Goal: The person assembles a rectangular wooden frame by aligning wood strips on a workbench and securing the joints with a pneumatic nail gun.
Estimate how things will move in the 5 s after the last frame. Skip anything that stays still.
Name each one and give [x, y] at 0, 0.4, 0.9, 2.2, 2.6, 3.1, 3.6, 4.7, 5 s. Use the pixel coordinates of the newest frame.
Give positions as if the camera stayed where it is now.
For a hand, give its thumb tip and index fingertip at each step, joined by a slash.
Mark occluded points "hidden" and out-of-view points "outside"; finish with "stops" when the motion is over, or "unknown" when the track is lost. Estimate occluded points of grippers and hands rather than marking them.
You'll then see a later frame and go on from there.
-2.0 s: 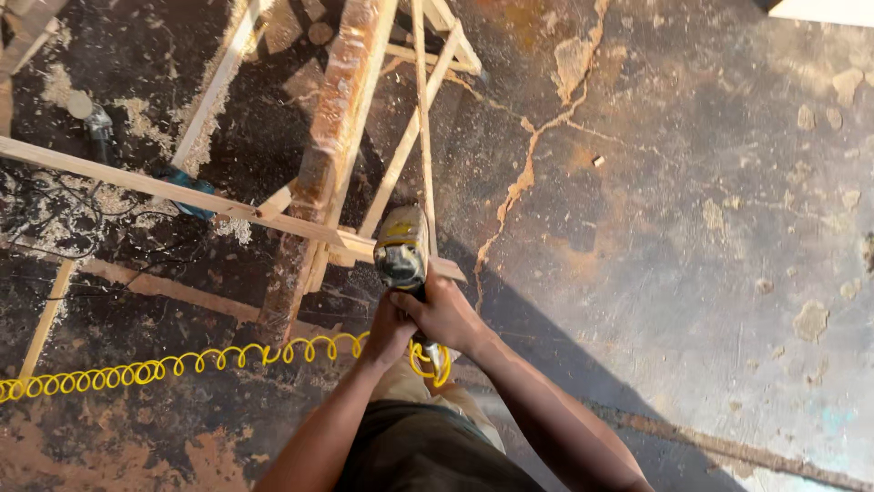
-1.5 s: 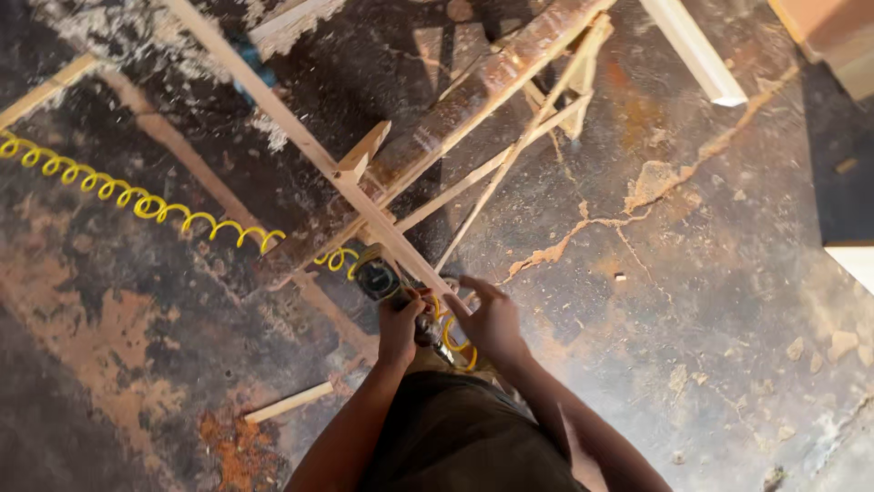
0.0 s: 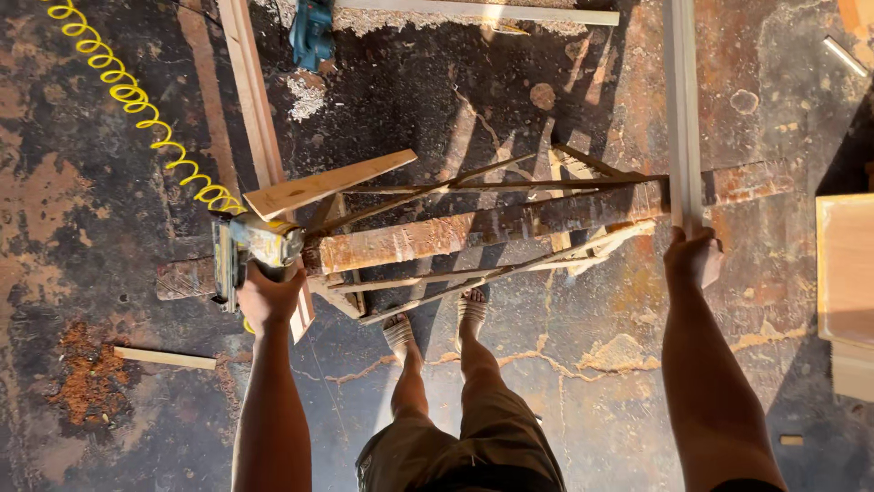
pneumatic nail gun with yellow coiled hose: [259, 250] [262, 231] [268, 263] [271, 265] [278, 271] [284, 243] [279, 237] [281, 250] [283, 249]
long pale mitered wood strip: [684, 116] [695, 80] [730, 84] stops
shorter mitered wood strip: [329, 184] [329, 184] [334, 175] [506, 308] [504, 288] [518, 261] [528, 260] [507, 252] [507, 256]
left hand: [305, 270]/[271, 266] [302, 248]/[271, 247] [306, 271]/[281, 279] [312, 283]/[284, 287] [314, 285]/[288, 290] [319, 268]/[293, 266] [315, 261]/[289, 255] stops
right hand: [677, 231]/[702, 237] [698, 194]/[735, 192] [313, 200]/[306, 152] [690, 291]/[662, 286] [659, 253]/[637, 243] [674, 215]/[664, 221] [699, 206]/[679, 211] [668, 193]/[656, 217] [675, 195]/[653, 214]

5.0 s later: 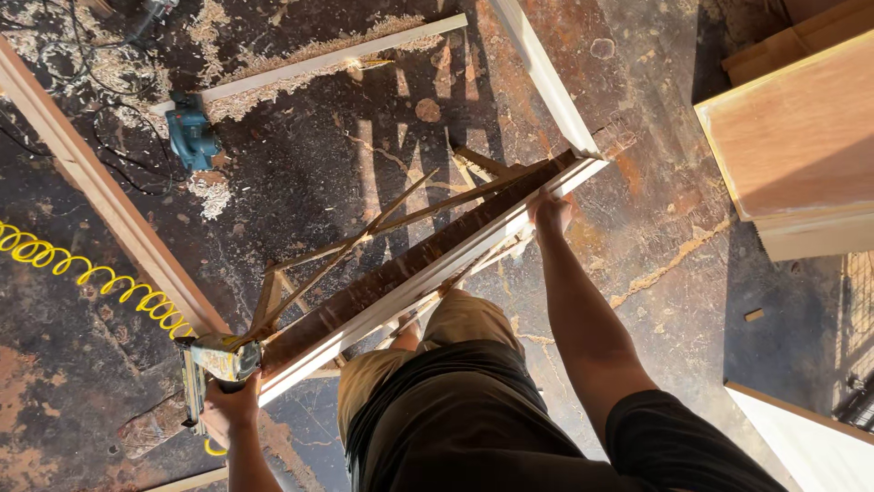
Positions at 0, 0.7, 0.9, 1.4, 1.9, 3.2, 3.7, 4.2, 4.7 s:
pneumatic nail gun with yellow coiled hose: [221, 366] [205, 396] [212, 411] [308, 392] [330, 453] [286, 450] [282, 451] [286, 441] [290, 438]
long mitered wood strip: [102, 189] [102, 189] [102, 189] [102, 189] [102, 189] [180, 340] [205, 319] [195, 315] [175, 319]
shorter mitered wood strip: [430, 282] [444, 266] [440, 271] [301, 362] [301, 362] [301, 362] [301, 362] [301, 362] [321, 350]
left hand: [258, 366]/[233, 370] [242, 395]/[216, 404] [248, 411]/[229, 420] [327, 424]/[324, 408] outside [271, 389]/[258, 358] [244, 327]/[204, 302] [238, 332]/[201, 305] [296, 342]/[274, 311]
right hand: [543, 180]/[533, 201] [531, 186]/[572, 200] [500, 205]/[537, 199] [314, 428]/[298, 405] [322, 464]/[316, 464] [289, 465]/[278, 435] [287, 469]/[273, 440] [301, 447]/[277, 430] [301, 451]/[277, 430]

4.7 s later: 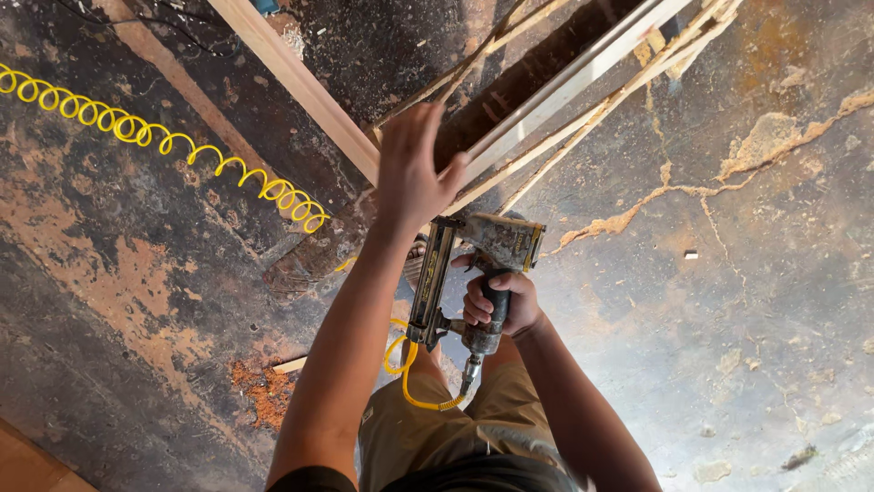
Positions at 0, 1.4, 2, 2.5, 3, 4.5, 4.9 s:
pneumatic nail gun with yellow coiled hose: [478, 271] [477, 279] [475, 273] [462, 284] stops
long mitered wood strip: [311, 98] [311, 98] [327, 114] stops
shorter mitered wood strip: [560, 93] [529, 121] [529, 121] [529, 121] [529, 121] [517, 132] [513, 132]
left hand: [466, 145]/[438, 93] [345, 110]/[264, 99] [370, 130]/[348, 115] [372, 131]/[345, 111] [368, 131]/[343, 114] [464, 187]/[452, 166] [461, 184]/[450, 164]
right hand: [498, 283]/[456, 264] [500, 292]/[458, 268] [498, 282]/[456, 263] [485, 296]/[451, 283] [479, 299]/[447, 285] stops

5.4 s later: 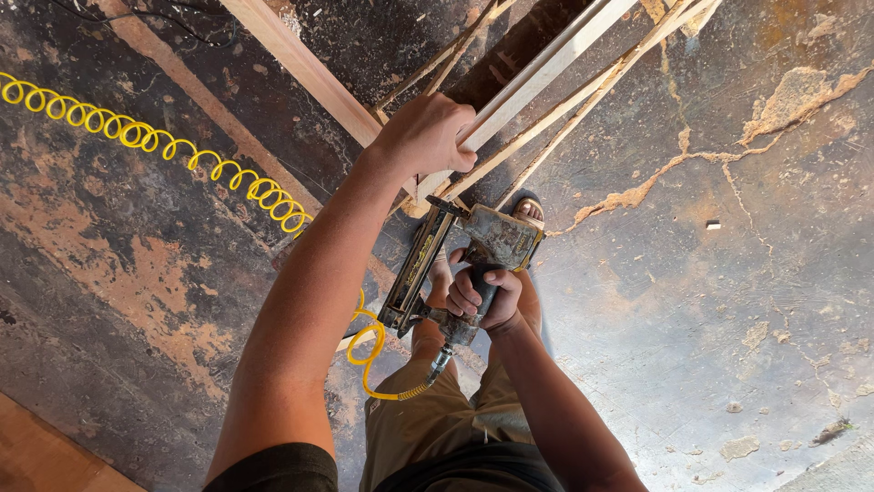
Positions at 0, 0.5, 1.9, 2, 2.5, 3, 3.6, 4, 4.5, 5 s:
pneumatic nail gun with yellow coiled hose: [466, 261] [469, 259] [471, 262] [469, 259] [466, 261] [462, 273] [459, 288] [396, 268] [389, 252] [389, 252]
long mitered wood strip: [321, 85] [321, 85] [333, 97] [330, 96] [335, 99] [326, 85] [250, 15] outside outside outside
shorter mitered wood strip: [520, 90] [522, 89] [507, 107] stops
left hand: [468, 156]/[460, 131] [469, 155]/[457, 134] [333, 104]/[324, 93] [333, 105]/[324, 95] [333, 104]/[325, 92] [336, 102]/[326, 86] [338, 107]/[331, 91] [363, 121]/[341, 84] [370, 112]/[354, 72] [370, 112]/[354, 73]
right hand: [491, 275]/[456, 259] [492, 275]/[456, 258] [499, 271]/[462, 260] [496, 270]/[460, 259] [496, 271]/[461, 261] [487, 288]/[454, 270] [459, 311]/[440, 279] [386, 310]/[408, 259] [377, 274]/[402, 243] [371, 271]/[396, 248]

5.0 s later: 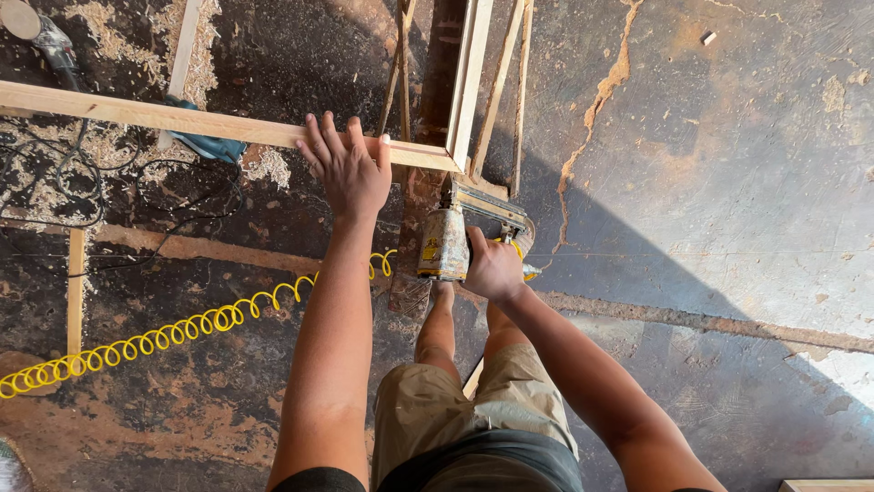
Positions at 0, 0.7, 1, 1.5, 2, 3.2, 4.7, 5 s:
pneumatic nail gun with yellow coiled hose: [467, 235] [465, 236] [464, 235] [464, 235] [465, 236] outside outside outside
long mitered wood strip: [225, 126] [221, 126] [219, 124] [216, 123] [219, 123] [300, 128] hidden hidden
shorter mitered wood strip: [470, 82] [470, 82] [470, 82] [470, 82] [470, 82] outside outside outside
left hand: [382, 138]/[352, 122] [381, 139]/[351, 125] [381, 138]/[352, 123] [382, 138]/[352, 124] [381, 138]/[353, 123] [459, 123]/[431, 122] outside outside
right hand: [465, 259]/[471, 228] [454, 270]/[468, 229] [452, 263]/[467, 224] [455, 264]/[470, 225] [461, 264]/[470, 226] outside outside outside

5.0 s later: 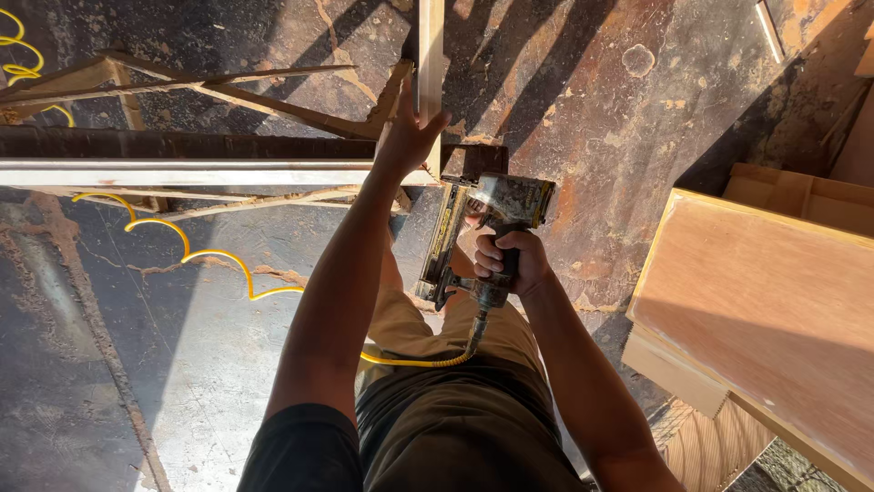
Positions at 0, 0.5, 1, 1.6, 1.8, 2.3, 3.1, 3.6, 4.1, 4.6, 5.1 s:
pneumatic nail gun with yellow coiled hose: [485, 230] [490, 227] [503, 218] [506, 213] [505, 213] [507, 214] [506, 209] [506, 207] [505, 208] stops
left hand: [448, 118]/[401, 78] [452, 114]/[435, 108] [454, 116]/[434, 103] [453, 120]/[432, 103] stops
right hand: [502, 240]/[490, 239] [505, 238]/[478, 220] [520, 223]/[487, 214] [522, 220]/[493, 213] [522, 219]/[492, 212] [523, 218]/[494, 213] [527, 209]/[500, 211] [528, 207]/[501, 211] [527, 210]/[499, 212] [525, 209]/[501, 214] [519, 210]/[495, 213]

